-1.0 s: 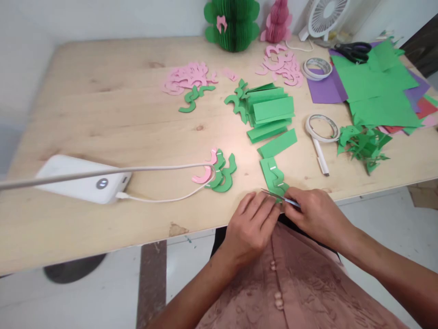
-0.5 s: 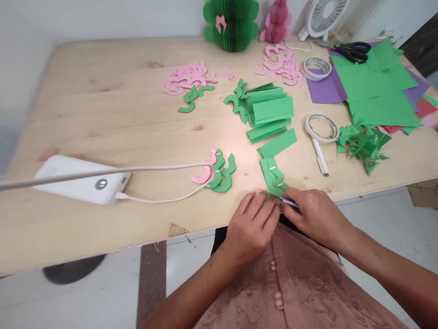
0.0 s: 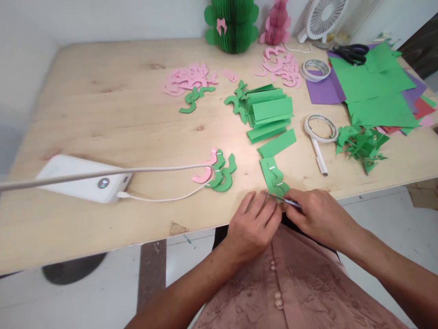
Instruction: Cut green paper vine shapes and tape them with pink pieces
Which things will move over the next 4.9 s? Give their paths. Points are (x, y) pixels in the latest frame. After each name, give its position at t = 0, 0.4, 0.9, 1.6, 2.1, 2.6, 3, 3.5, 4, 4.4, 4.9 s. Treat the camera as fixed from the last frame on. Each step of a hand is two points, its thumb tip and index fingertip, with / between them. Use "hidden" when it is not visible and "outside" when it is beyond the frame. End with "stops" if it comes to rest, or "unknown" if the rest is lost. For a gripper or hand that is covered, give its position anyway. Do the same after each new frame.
blue-handled thread snips: (286, 201) (293, 193) (289, 196) (285, 196) (283, 198) (281, 199) (281, 199) (286, 199) (300, 193) (295, 209) (295, 217)
right hand: (289, 203)/(289, 211) (294, 200)/(299, 212) (289, 202)/(288, 211) (288, 201)/(288, 208) (289, 202)/(285, 206) (286, 203)/(287, 208) (287, 203)/(287, 208) (289, 203)/(289, 211) (297, 199)/(292, 202) (295, 214)/(279, 202) (300, 219)/(284, 202)

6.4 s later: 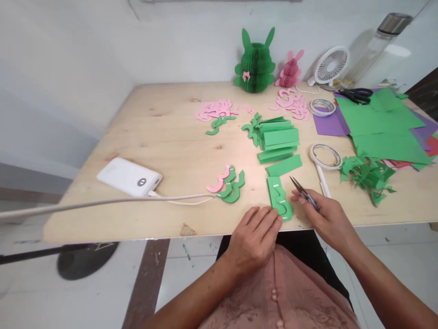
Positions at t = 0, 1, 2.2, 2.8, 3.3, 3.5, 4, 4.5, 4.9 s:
blue-handled thread snips: (305, 194) (300, 196) (300, 197) (299, 196) (299, 197) (299, 197) (298, 197) (326, 193) (351, 176)
green paper vine shape: (281, 200) (282, 201) (271, 193) (272, 199) (258, 201) (256, 200) (256, 196) (257, 176) (257, 176)
left hand: (273, 233)/(282, 222) (273, 220)/(278, 217) (255, 204)/(250, 203) (256, 209)/(254, 208) (253, 221)/(259, 219) (254, 222)/(260, 216) (262, 216)/(263, 213) (258, 215)/(262, 211) (261, 219)/(269, 215)
right hand: (299, 198)/(291, 194) (293, 201)/(284, 198) (293, 202)/(284, 199) (292, 201)/(284, 198) (292, 202)/(285, 198) (292, 202)/(284, 198) (291, 202)/(284, 199) (317, 196)/(310, 191) (343, 176)/(340, 169)

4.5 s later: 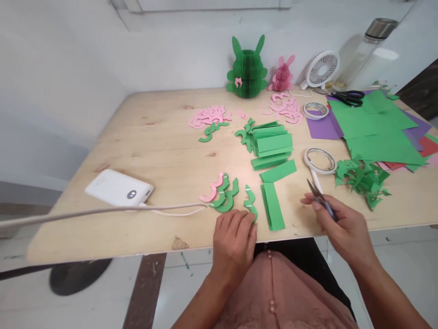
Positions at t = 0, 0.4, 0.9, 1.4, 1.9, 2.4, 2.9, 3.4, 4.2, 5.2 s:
blue-handled thread snips: (322, 199) (347, 181) (318, 167) (324, 195) (318, 198) (326, 169) (327, 167) (323, 171) (324, 187) (313, 187)
white tape roll: (320, 161) (320, 161) (319, 160) (295, 191) (284, 200) (285, 194) (283, 195) (289, 197) (290, 185) (290, 180)
left hand: (252, 225)/(257, 220) (256, 230)/(263, 226) (266, 233)/(276, 229) (277, 209)/(285, 187) (288, 207)/(284, 211) (285, 210)/(277, 212) (284, 216)/(281, 215) (302, 204)/(302, 175) (295, 185)/(298, 179) (294, 181)/(296, 180)
right hand: (312, 204)/(305, 198) (339, 181)/(335, 174) (320, 170)/(316, 168) (310, 206)/(303, 200) (306, 204)/(297, 204) (309, 179)/(302, 177) (307, 179)/(308, 187) (301, 184)/(305, 193) (313, 190)/(308, 170) (307, 193)/(297, 184)

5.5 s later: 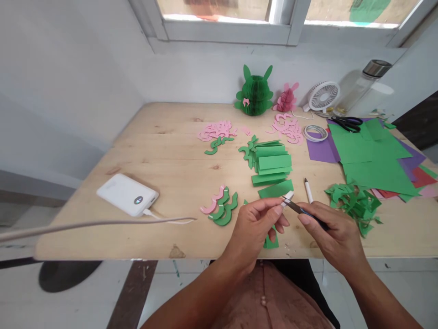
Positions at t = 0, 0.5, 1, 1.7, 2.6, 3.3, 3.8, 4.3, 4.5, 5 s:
blue-handled thread snips: (304, 212) (304, 212) (304, 213) (305, 213) (304, 212) (304, 213) (305, 212) (306, 213) (307, 214) (319, 208)
left hand: (287, 206)/(289, 203) (287, 207)/(289, 203) (286, 206)/(288, 203) (287, 206)/(289, 204) (289, 208)/(291, 211) (289, 208)/(292, 214) (290, 208)/(292, 215) (294, 209)/(294, 217) (295, 211)/(296, 215) (294, 210)/(295, 203)
right hand: (299, 216)/(291, 209) (299, 215)/(290, 210) (299, 216)/(292, 210) (300, 218)/(294, 209) (298, 217)/(292, 208) (299, 217)/(292, 208) (300, 217)/(294, 209) (301, 217)/(296, 210) (303, 218)/(298, 210) (312, 213)/(307, 203)

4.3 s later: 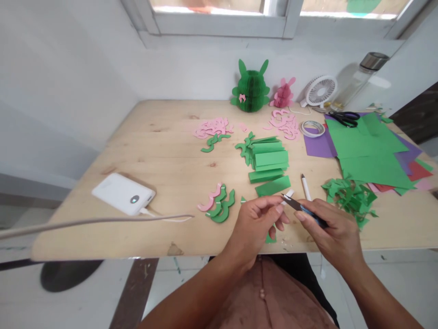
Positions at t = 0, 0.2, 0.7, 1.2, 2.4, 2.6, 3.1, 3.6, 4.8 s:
blue-handled thread snips: (302, 208) (303, 209) (315, 203) (321, 205) (370, 223) (353, 219) (287, 222) (271, 229) (271, 224)
white tape roll: (283, 202) (284, 202) (284, 202) (287, 203) (318, 171) (312, 168) stops
left hand: (290, 205)/(290, 213) (291, 206)/(292, 211) (290, 206)/(291, 199) (295, 208)/(287, 192) (334, 174)/(328, 173) (310, 182)/(314, 179) (235, 239)/(240, 236) (237, 239)/(243, 238) (205, 208)/(206, 201)
right hand: (297, 213)/(292, 205) (299, 213)/(294, 206) (308, 209)/(304, 199) (316, 212)/(312, 202) (361, 232)/(363, 218) (343, 224)/(343, 213) (285, 227)/(279, 222) (265, 235)/(261, 228) (266, 232)/(263, 223)

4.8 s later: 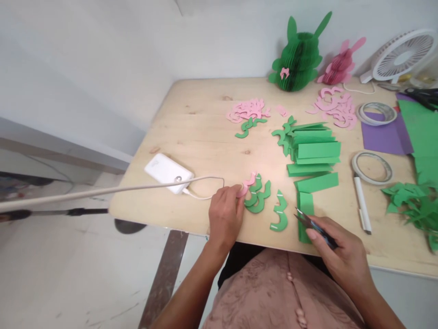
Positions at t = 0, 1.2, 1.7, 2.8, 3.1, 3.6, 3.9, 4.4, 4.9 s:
blue-handled thread snips: (313, 225) (311, 226) (310, 227) (311, 233) (305, 230) (300, 228) stops
left hand: (241, 196)/(243, 190) (235, 192)/(239, 185) (240, 191)/(240, 186) (285, 222)/(286, 222) (284, 220)/(287, 222) (286, 220)/(291, 222) (285, 221)/(292, 224) (284, 221)/(292, 222) (284, 221)/(292, 227)
right hand: (308, 232)/(303, 222) (307, 233)/(300, 222) (306, 232)/(300, 222) (306, 240)/(302, 227) (306, 239)/(304, 224) (300, 236)/(302, 220) stops

